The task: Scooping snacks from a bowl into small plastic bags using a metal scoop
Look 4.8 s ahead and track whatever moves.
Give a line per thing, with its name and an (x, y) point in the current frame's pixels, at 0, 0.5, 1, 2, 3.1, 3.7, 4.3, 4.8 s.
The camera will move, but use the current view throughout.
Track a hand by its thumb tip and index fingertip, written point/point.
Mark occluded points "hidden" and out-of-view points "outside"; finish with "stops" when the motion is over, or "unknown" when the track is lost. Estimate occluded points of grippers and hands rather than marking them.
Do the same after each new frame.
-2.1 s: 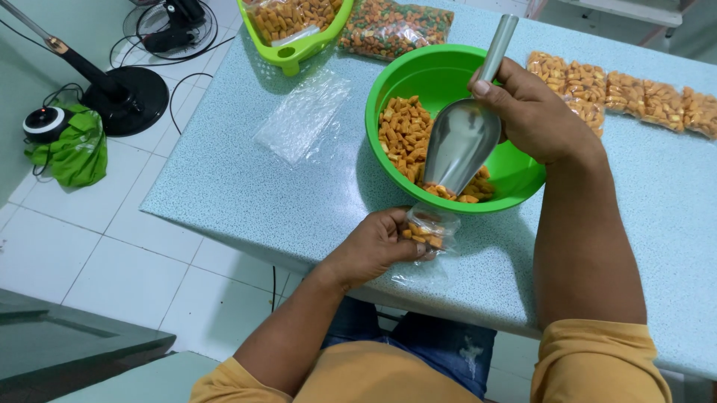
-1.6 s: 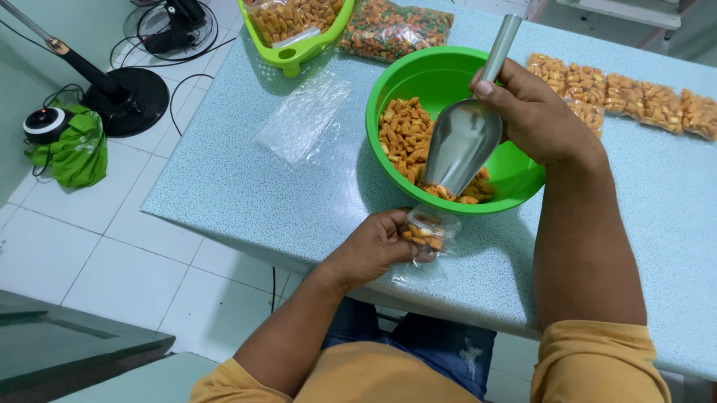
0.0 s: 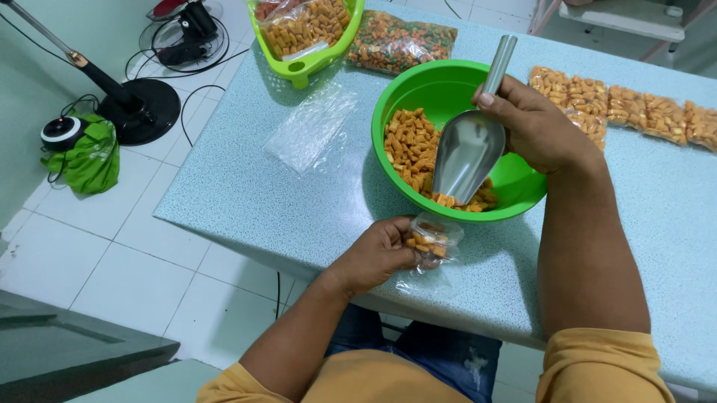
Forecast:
metal scoop: (470, 146) (471, 144) (472, 143) (481, 152) (480, 141) (490, 126) (482, 138) (487, 136)
right hand: (481, 99)/(476, 104) (481, 100)/(476, 104) (484, 95)/(480, 100) (497, 100)/(487, 102) (491, 97)/(485, 102) (508, 79)/(512, 93) (495, 93)/(487, 93) (500, 88)/(497, 94)

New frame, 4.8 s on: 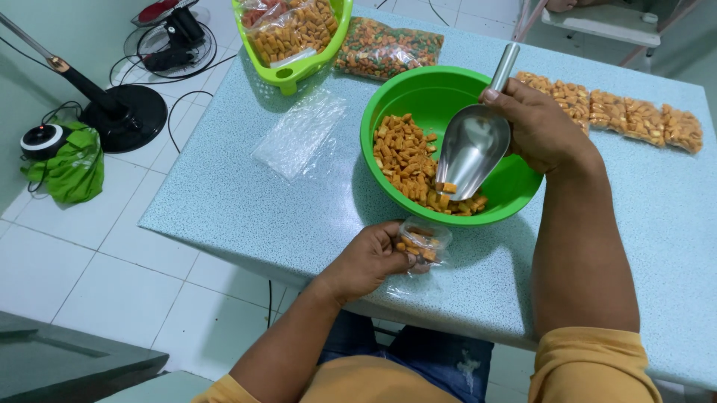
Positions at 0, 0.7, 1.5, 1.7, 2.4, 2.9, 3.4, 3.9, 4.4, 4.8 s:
metal scoop: (475, 141) (466, 151) (457, 141) (460, 142) (471, 153) (471, 155) (474, 149) (459, 162) (453, 144) (461, 148)
right hand: (486, 95)/(484, 100) (477, 107)/(468, 106) (470, 97)/(475, 105) (473, 96)/(473, 103) (475, 108)/(467, 108) (472, 109)/(465, 113) (477, 101)/(473, 106) (466, 112)/(464, 109) (464, 99)/(468, 104) (470, 102)/(466, 105)

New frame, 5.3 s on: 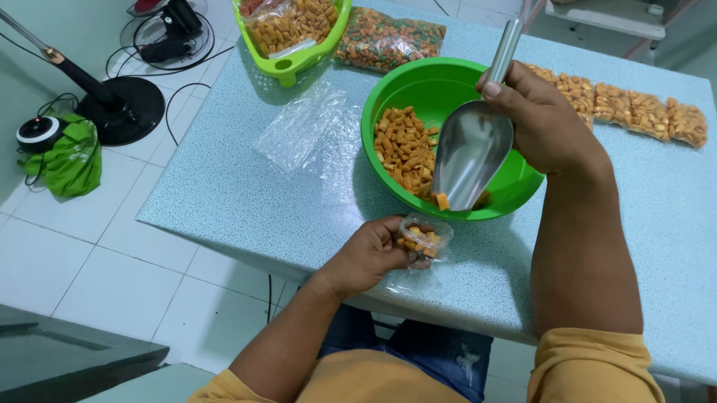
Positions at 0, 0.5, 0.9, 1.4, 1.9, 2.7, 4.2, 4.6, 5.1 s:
metal scoop: (475, 142) (459, 130) (461, 145) (463, 143) (464, 140) (457, 143) (463, 148) (467, 146) (468, 142)
right hand: (489, 91)/(483, 90) (477, 83)/(480, 92) (469, 100)/(466, 101) (473, 95)/(465, 96) (472, 92)/(472, 98) (468, 95)/(466, 97) (468, 100)/(469, 106) (473, 98)/(464, 92) (480, 89)/(477, 91)

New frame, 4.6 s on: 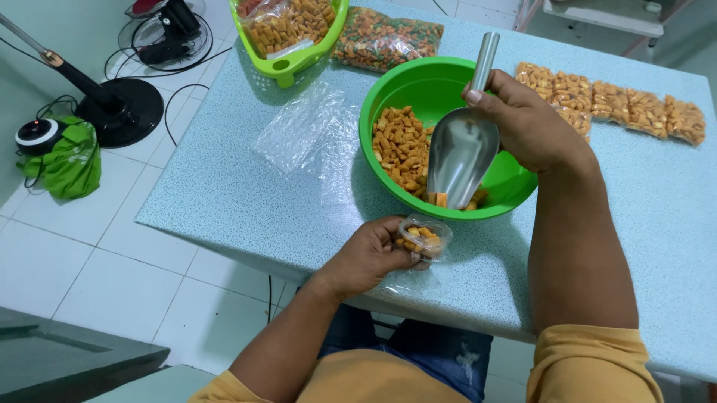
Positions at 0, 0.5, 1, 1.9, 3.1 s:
metal scoop: (464, 146) (465, 141) (463, 126) (462, 140) (460, 146)
right hand: (469, 98)/(460, 91) (476, 88)/(474, 90) (484, 77)/(486, 79) (470, 93)/(472, 101) (469, 99)/(463, 99)

